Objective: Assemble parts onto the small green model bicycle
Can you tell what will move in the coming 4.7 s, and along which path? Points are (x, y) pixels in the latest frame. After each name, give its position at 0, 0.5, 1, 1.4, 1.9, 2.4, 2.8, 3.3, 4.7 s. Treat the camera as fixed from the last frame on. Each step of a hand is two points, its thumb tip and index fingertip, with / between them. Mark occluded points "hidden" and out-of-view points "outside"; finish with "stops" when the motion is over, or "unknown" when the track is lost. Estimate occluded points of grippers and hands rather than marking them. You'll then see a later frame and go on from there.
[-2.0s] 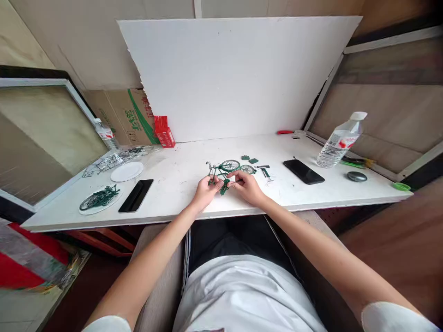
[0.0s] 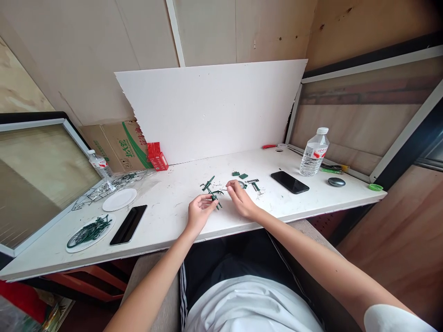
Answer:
small thin screwdriver: (224, 190) (231, 196) (232, 195) (232, 195) (232, 195) (232, 195) (232, 195) hidden hidden
right hand: (227, 189)/(226, 188) (230, 195)/(230, 197) (243, 192)/(235, 185) (242, 190)/(235, 183) (250, 182)/(243, 181) (245, 186)/(245, 187) (231, 187)/(232, 188) (221, 199)/(220, 198) (221, 199)/(217, 202)

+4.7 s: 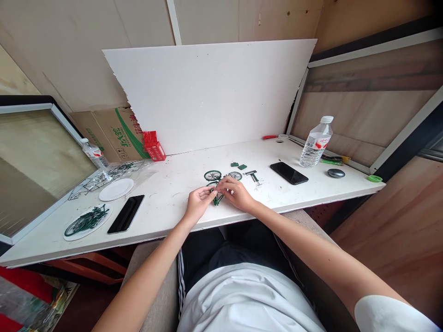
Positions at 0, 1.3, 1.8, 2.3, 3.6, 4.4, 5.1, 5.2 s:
small green model bicycle: (215, 184) (203, 179) (202, 179) (203, 178) stops
left hand: (218, 191)/(215, 188) (204, 183)/(202, 182) (202, 183)/(200, 182) (203, 183)/(200, 181) (209, 187)/(204, 181) stops
right hand: (220, 189)/(215, 192) (220, 175)/(218, 176) (213, 177)/(214, 179) (216, 178)/(214, 178) (208, 182)/(210, 188) stops

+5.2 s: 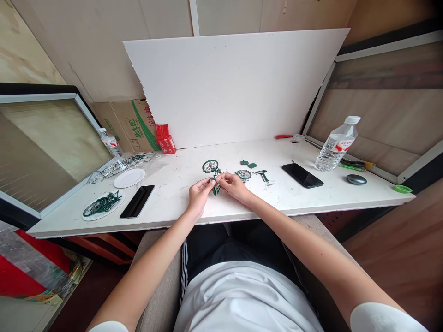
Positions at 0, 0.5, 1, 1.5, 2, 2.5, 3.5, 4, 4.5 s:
small thin screwdriver: hidden hidden hidden hidden (236, 184) (231, 171) (223, 178) stops
right hand: (216, 178)/(216, 183) (218, 179)/(216, 184) (216, 180)/(215, 183) (222, 171)/(221, 177) (239, 184)/(240, 183) (231, 168)/(230, 169) (223, 176)/(224, 177) stops

